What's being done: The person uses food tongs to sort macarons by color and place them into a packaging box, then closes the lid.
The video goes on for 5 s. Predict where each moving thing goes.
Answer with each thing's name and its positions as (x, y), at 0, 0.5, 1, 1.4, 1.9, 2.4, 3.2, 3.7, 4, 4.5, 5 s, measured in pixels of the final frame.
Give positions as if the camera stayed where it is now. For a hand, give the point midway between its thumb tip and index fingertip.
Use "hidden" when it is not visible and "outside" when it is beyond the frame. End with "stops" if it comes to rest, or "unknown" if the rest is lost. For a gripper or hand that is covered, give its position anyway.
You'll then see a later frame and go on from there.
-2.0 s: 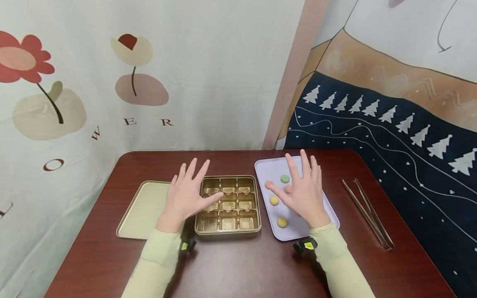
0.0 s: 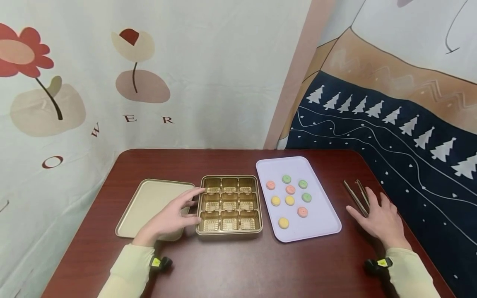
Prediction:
metal food tongs: (370, 215) (370, 215) (369, 214) (368, 214) (366, 212) (355, 205) (339, 213) (337, 213) (337, 213) (337, 214) (337, 205)
right hand: (353, 198) (357, 205) (358, 208) (358, 211) (357, 209) (346, 204) (329, 214) (326, 213) (326, 214) (326, 214) (326, 206)

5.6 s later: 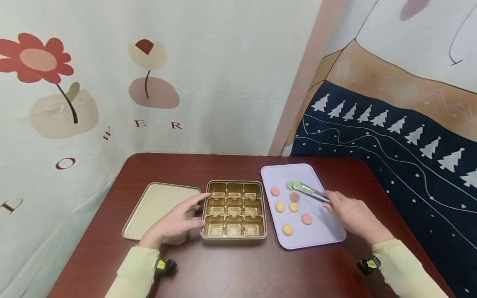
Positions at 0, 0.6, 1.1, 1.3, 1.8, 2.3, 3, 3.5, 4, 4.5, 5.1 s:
metal food tongs: (329, 199) (302, 198) (262, 209) (254, 218) (253, 220) (253, 220) (282, 203) (311, 199) (331, 198) (336, 201) (336, 204)
green macaron: (297, 185) (267, 188) (227, 208) (217, 219) (216, 226) (213, 230) stops
right hand: (318, 203) (289, 201) (252, 211) (243, 218) (241, 221) (241, 221) (269, 202) (299, 200) (321, 200) (328, 203) (327, 204)

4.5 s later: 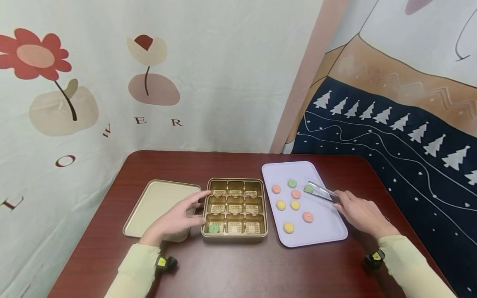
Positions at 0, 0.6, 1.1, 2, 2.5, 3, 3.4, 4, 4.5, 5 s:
metal food tongs: (338, 199) (338, 202) (337, 202) (337, 199) (340, 192) (333, 193) (312, 192) (281, 193) (258, 196) (253, 200)
green macaron: (309, 189) (309, 189) (308, 190) (307, 185) (309, 176) (300, 177) (278, 178) (246, 185) (222, 195) (217, 199)
right hand: (329, 201) (329, 203) (327, 203) (326, 200) (329, 193) (320, 193) (299, 194) (269, 194) (246, 198) (241, 201)

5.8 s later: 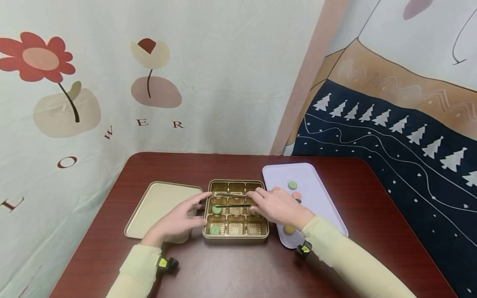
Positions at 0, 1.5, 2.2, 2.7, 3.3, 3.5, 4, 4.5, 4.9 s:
metal food tongs: (253, 201) (311, 193) (322, 195) stops
right hand: (243, 201) (299, 196) (313, 196) (313, 198) (311, 198) (310, 198) (310, 198) (310, 198) (311, 195)

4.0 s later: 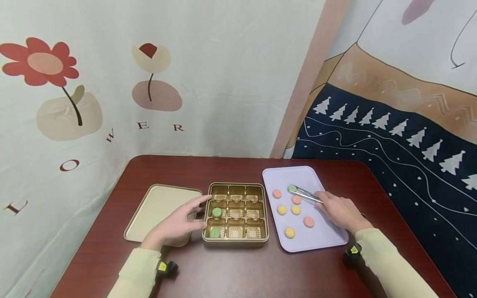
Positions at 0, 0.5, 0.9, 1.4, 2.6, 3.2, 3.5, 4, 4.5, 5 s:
metal food tongs: (321, 200) (322, 200) (322, 197) (323, 194) (284, 189) (261, 188) stops
green macaron: (292, 189) (292, 188) (292, 184) (292, 179) (250, 180) (226, 184) (223, 185) (219, 196) stops
right hand: (310, 201) (310, 201) (311, 197) (310, 195) (270, 191) (248, 189) stops

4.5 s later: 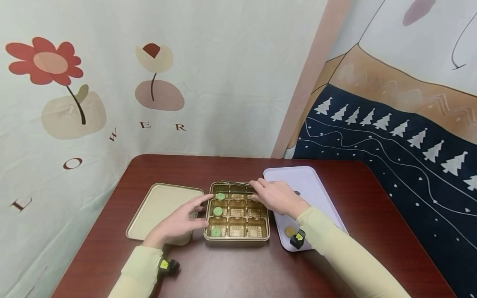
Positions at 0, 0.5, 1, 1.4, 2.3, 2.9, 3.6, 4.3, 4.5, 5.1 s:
metal food tongs: (256, 190) (259, 190) (278, 190) (293, 194) (309, 200) (309, 200) (308, 202) (309, 202) (310, 202) (313, 193)
pink macaron: (278, 194) (278, 194) (278, 194) (278, 194) (278, 194) (278, 194) (278, 193) (278, 193) (279, 192) (281, 181)
right hand: (245, 191) (248, 191) (265, 190) (280, 195) (297, 202) (298, 204) (296, 204) (296, 205) (297, 204) (300, 194)

